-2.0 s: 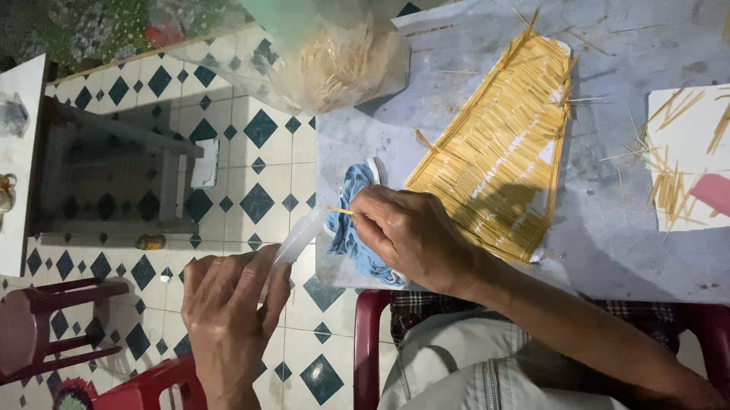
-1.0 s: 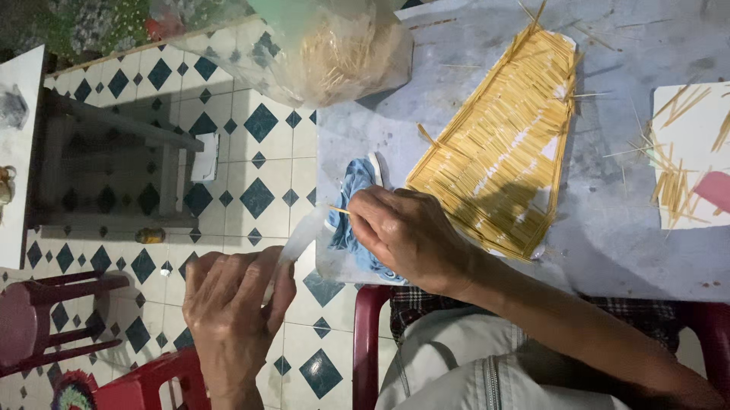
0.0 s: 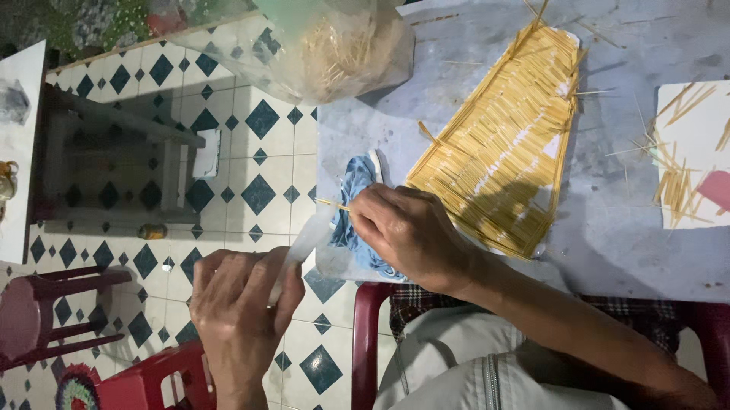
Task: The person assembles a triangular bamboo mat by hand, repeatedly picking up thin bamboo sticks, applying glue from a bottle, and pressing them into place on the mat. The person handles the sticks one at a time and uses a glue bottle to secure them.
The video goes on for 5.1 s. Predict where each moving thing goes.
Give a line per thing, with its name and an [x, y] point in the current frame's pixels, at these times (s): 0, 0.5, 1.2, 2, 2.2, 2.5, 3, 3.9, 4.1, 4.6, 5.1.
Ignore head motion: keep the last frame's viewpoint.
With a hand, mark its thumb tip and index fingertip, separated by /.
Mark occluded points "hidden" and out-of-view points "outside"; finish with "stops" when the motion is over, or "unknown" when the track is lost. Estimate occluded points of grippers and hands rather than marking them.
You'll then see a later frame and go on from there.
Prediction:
translucent glue bottle: [300, 249] [311, 249] [302, 243] [314, 244] [314, 245] [320, 241] [328, 238] [349, 236] [342, 232] [335, 205] [356, 234]
thin bamboo stick: [339, 206] [348, 203] [355, 204] [357, 197] [360, 196] [363, 193] [366, 196] [373, 188] [376, 186] [396, 184] [396, 200]
left hand: [294, 260]/[273, 277] [308, 253]/[284, 283] [297, 255]/[282, 263] [314, 250]/[293, 269] [315, 252]/[302, 252] [318, 248]/[305, 256] [326, 249]/[312, 253] [345, 246]/[335, 245] [338, 241]/[329, 245] [347, 225]/[352, 208] [393, 234]/[372, 215]
right hand: [364, 202]/[368, 222] [368, 202]/[374, 220] [369, 204]/[377, 218] [374, 204]/[374, 209] [375, 201]/[381, 211] [382, 195]/[378, 213] [382, 200]/[374, 218] [391, 201]/[394, 205] [395, 197]/[393, 188] [407, 194]/[404, 199] [396, 212]/[395, 215]

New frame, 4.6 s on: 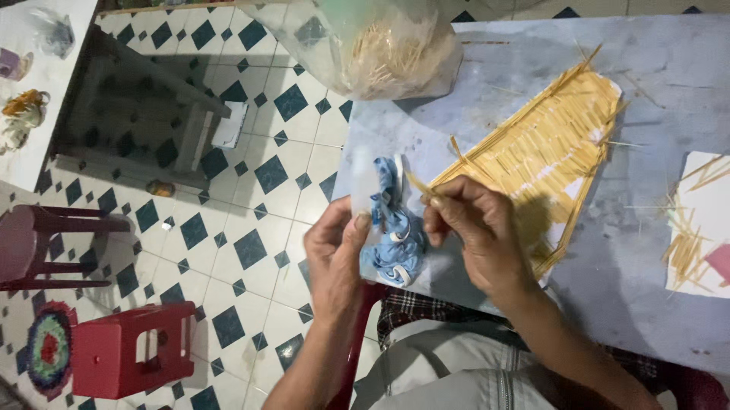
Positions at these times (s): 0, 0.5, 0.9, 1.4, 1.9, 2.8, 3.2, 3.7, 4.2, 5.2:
translucent glue bottle: [364, 196] [373, 229] [375, 235] [380, 231] [381, 228] [398, 231] [391, 205] [393, 154] [393, 113] [393, 113]
thin bamboo stick: [424, 189] [420, 204] [421, 215] [432, 218] [428, 211] [446, 229] [501, 203] [515, 194] [509, 189] hidden
left hand: [371, 217]/[378, 202] [410, 236]/[393, 214] [414, 238]/[395, 223] [429, 245]/[413, 235] [425, 239]/[414, 238] [443, 249]/[432, 245] [422, 219]/[407, 202] [396, 164]/[393, 149] [442, 189]/[443, 195] [499, 176]/[488, 182]
right hand: [434, 200]/[428, 205] [418, 215]/[416, 219] [421, 220]/[422, 230] [438, 211]/[430, 218] [426, 219]/[424, 227] [440, 233]/[446, 247] [499, 211]/[500, 219] [526, 205]/[528, 203] [521, 201]/[528, 205] [511, 200]/[518, 190]

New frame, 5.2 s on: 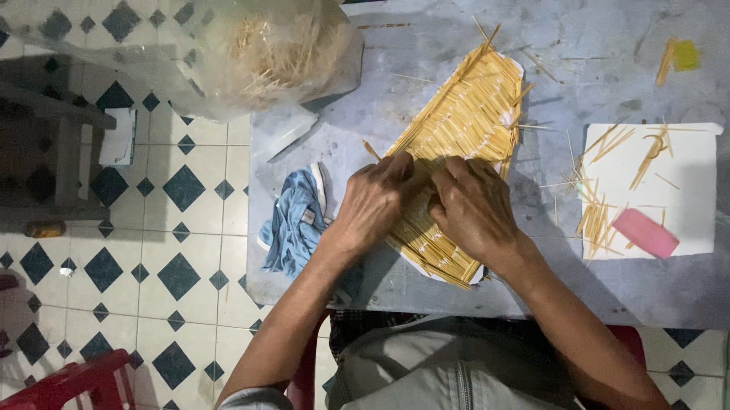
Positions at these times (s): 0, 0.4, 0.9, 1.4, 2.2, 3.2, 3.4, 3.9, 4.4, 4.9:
left hand: [418, 181]/[409, 188] [413, 177]/[411, 185] [414, 177]/[413, 183] [418, 182]/[415, 185] [422, 180]/[412, 184] [410, 182]/[407, 185] [387, 188]/[387, 192] [369, 204]/[368, 207] [389, 202]/[388, 206] [395, 203]/[390, 206]

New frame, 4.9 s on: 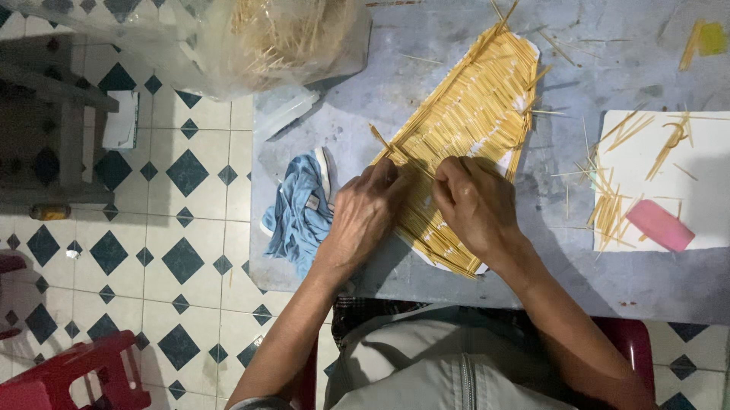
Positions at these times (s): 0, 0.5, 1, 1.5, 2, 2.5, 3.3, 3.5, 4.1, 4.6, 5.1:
left hand: [403, 191]/[398, 194] [390, 206]/[384, 212] [398, 217]/[392, 221] [392, 217]/[386, 221] [389, 214]/[386, 218] [371, 204]/[370, 203] [358, 153]/[374, 114] [360, 154]/[374, 104] [362, 150]/[369, 103] [346, 158]/[355, 129] [349, 170]/[357, 158]
right hand: [440, 188]/[444, 184] [487, 205]/[485, 202] [446, 194]/[454, 189] [444, 187]/[449, 186] [451, 187]/[446, 191] [445, 178]/[440, 185] [442, 173]/[427, 165] [438, 174]/[425, 159] [438, 183]/[416, 161] [465, 195]/[462, 184] [463, 195]/[461, 191]

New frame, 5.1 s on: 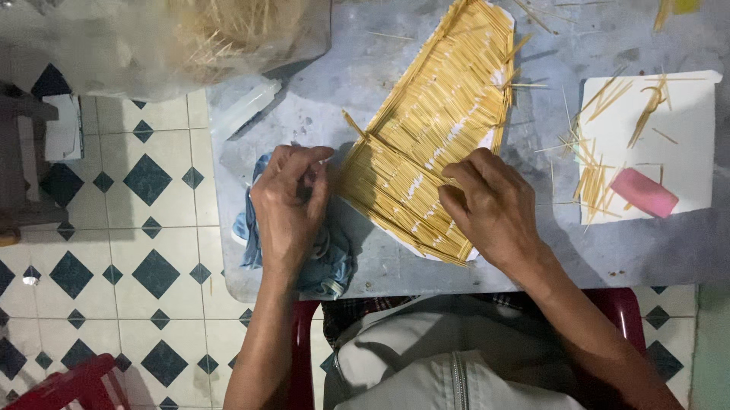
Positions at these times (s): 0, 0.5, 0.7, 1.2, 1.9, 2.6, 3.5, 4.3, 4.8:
triangular bamboo mat: [435, 133] [435, 133] [435, 133] [435, 133] [435, 133] [435, 133] [434, 150] [440, 150] [441, 146]
left hand: [324, 166]/[331, 152] [338, 173]/[347, 160] [348, 174]/[351, 169] [395, 162]/[404, 161] [407, 161]/[404, 164] [399, 158]/[400, 168] [320, 199]/[326, 151] [339, 239]/[348, 203] [262, 226]/[271, 238]
right hand: [449, 182]/[446, 178] [447, 181]/[444, 183] [446, 179]/[443, 183] [439, 180]/[445, 180] [443, 177]/[445, 178] [444, 182]/[443, 180] [499, 206]/[497, 170] [526, 196]/[526, 159] [648, 180]/[620, 185]

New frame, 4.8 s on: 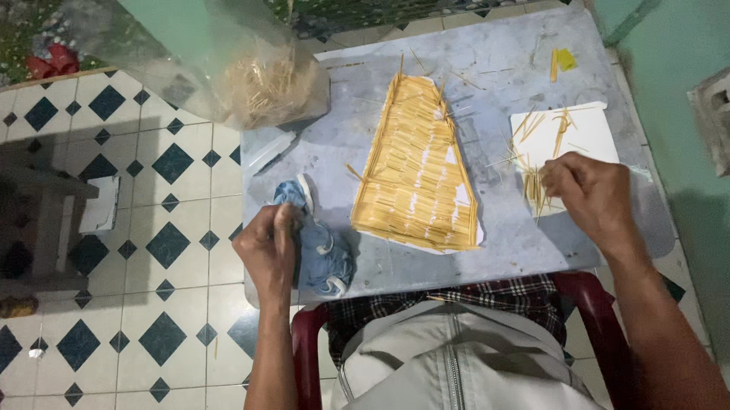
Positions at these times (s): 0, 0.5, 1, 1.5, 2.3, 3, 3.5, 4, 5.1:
left hand: [286, 205]/[291, 222] [430, 151]/[426, 142] [457, 137]/[453, 130] [469, 129]/[472, 121] [470, 130]/[471, 118] [453, 134]/[452, 123] [405, 183]/[408, 180] [281, 179]/[281, 193] [305, 177]/[301, 180]
right hand: [558, 165]/[543, 173] [489, 144]/[486, 133] [472, 140]/[472, 125] [465, 136]/[462, 134] [461, 138]/[462, 134] [483, 130]/[482, 120] [491, 102]/[488, 90] [543, 115]/[534, 140] [594, 169]/[587, 162]

